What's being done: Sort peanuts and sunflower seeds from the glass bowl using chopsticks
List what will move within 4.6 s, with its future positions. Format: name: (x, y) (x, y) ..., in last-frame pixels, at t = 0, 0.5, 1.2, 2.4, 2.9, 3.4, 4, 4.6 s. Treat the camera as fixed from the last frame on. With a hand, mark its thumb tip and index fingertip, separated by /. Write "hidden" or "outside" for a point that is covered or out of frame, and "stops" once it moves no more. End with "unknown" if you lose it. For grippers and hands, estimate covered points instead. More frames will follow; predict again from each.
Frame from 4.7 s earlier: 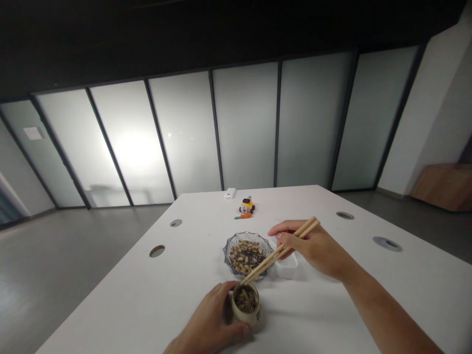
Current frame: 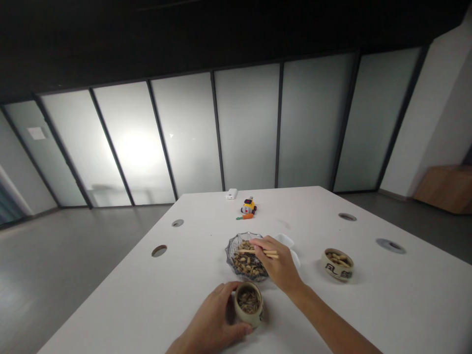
pair of wooden chopsticks: (260, 252) (260, 251) (283, 256) (264, 249) (277, 239) (275, 238) (272, 272) (268, 319)
left hand: (247, 334)/(247, 290) (248, 334)/(247, 290) (253, 333)/(246, 289) (249, 333)/(247, 290) (253, 333)/(247, 290) (253, 333)/(246, 289) (245, 331)/(248, 291) (252, 325)/(250, 296)
right hand: (257, 245)/(248, 245) (258, 243)/(249, 245) (280, 238)/(273, 239) (261, 242)/(251, 244) (275, 226)/(267, 227) (272, 225)/(265, 225) unknown

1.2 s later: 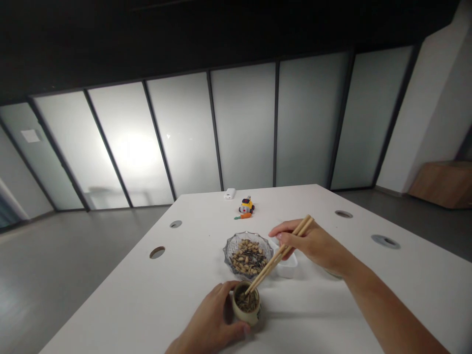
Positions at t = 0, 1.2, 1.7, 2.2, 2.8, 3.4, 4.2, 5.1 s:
pair of wooden chopsticks: (279, 255) (261, 248) (273, 238) (272, 237) (269, 271) (264, 318) (268, 316) (264, 314)
right hand: (276, 236)/(269, 238) (257, 241)/(248, 243) (271, 225)/(264, 226) (268, 224)/(261, 224) unknown

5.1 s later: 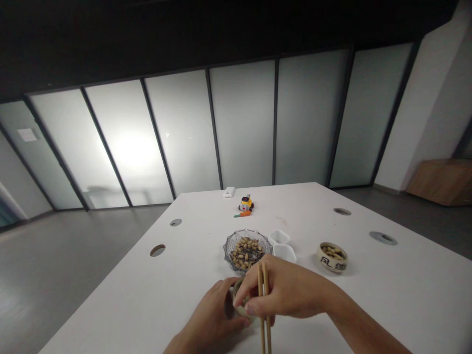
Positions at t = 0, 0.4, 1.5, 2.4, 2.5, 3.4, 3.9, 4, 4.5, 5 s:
pair of wooden chopsticks: (264, 308) (262, 311) (269, 238) (261, 245) (260, 244) (274, 260) (270, 233) (267, 236) (263, 238) (263, 239)
left hand: (247, 320)/(248, 290) (252, 317)/(250, 288) (250, 325)/(244, 285) stops
right hand: (252, 316)/(234, 316) (246, 346)/(231, 315) (259, 231)/(256, 234) (248, 240)/(251, 251) (250, 237)/(253, 248) (260, 252)/(269, 265) (262, 223)/(265, 237) (257, 227)/(259, 239) stops

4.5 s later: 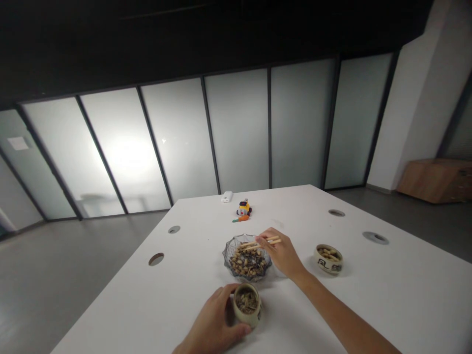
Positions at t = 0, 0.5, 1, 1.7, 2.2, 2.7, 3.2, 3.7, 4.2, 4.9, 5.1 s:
pair of wooden chopsticks: (262, 243) (262, 244) (262, 244) (271, 266) (256, 236) (258, 242) (270, 240) (264, 236) (259, 244) (265, 233) (269, 238)
right hand: (257, 235)/(258, 245) (257, 235)/(258, 246) (258, 235)/(259, 245) (260, 253)/(272, 268) (247, 231)/(250, 243) (250, 238)/(252, 251) (265, 225)/(266, 239) (259, 226)/(261, 239) (250, 240)/(250, 249) (258, 227)/(258, 239) (270, 220)/(269, 233)

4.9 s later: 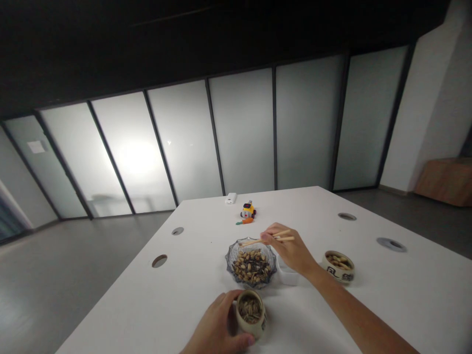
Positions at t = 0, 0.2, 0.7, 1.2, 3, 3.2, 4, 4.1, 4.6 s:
pair of wooden chopsticks: (268, 239) (272, 244) (277, 236) (269, 241) (276, 267) (275, 250) (269, 245) stops
right hand: (261, 232)/(261, 245) (273, 225)/(272, 238) (271, 223)/(274, 237) (262, 236)/(263, 244) (272, 247)/(276, 258) (271, 233)/(273, 246) (262, 238)/(262, 249) (263, 237)/(263, 248) (264, 236)/(267, 250)

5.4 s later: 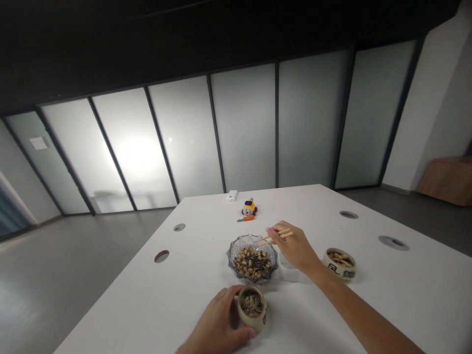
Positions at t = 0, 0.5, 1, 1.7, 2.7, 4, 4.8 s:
right hand: (268, 228)/(271, 242) (268, 228)/(273, 243) (267, 230)/(270, 243) (269, 227)/(271, 238) (270, 230)/(269, 237) (263, 231)/(261, 237) (260, 233)/(261, 244)

